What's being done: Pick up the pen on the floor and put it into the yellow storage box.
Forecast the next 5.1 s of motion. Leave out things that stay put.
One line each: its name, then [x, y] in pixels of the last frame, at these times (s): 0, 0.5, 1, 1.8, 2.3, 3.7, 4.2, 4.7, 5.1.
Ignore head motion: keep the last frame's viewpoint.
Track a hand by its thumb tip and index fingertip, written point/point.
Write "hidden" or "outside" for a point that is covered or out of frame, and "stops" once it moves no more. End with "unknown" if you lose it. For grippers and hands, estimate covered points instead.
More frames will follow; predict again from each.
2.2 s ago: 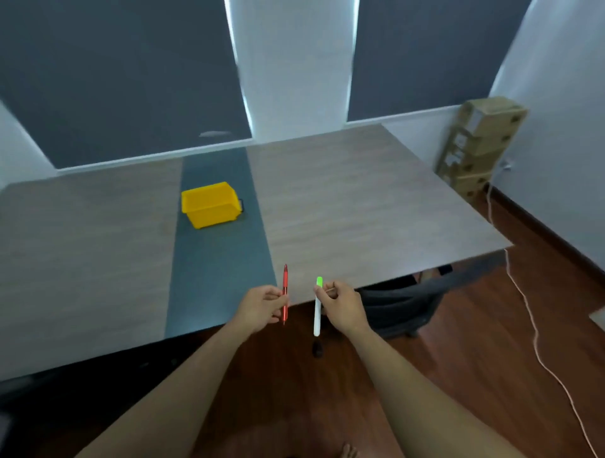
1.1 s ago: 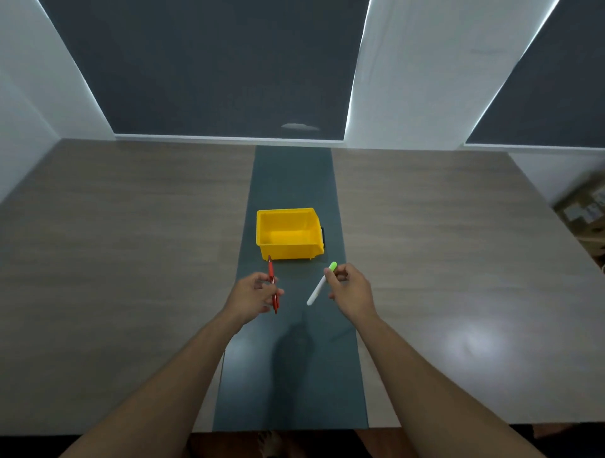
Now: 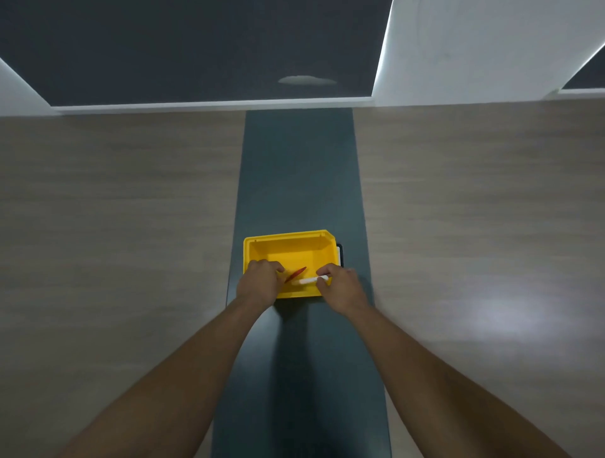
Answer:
left hand: [284, 273]/[282, 269] [293, 301]/[288, 285] [342, 428]/[343, 399] outside outside outside outside outside outside
right hand: [318, 278]/[318, 274] [339, 302]/[344, 292] [386, 450]/[393, 432] outside unknown

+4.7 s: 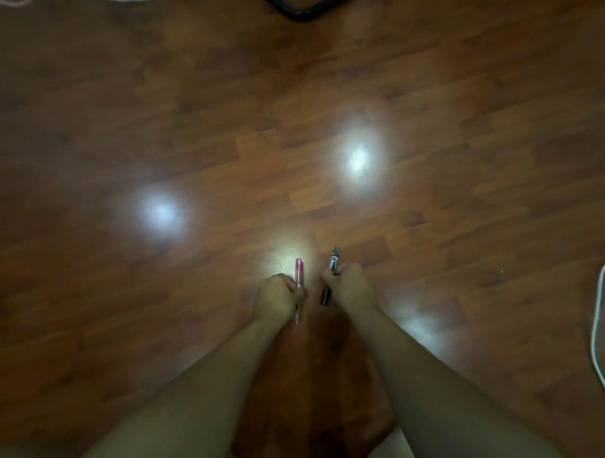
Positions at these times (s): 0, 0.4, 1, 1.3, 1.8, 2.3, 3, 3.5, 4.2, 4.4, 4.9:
left hand: [301, 291]/[297, 297] [132, 352]/[116, 377] unknown
right hand: [326, 274]/[334, 284] [271, 254]/[311, 292] unknown

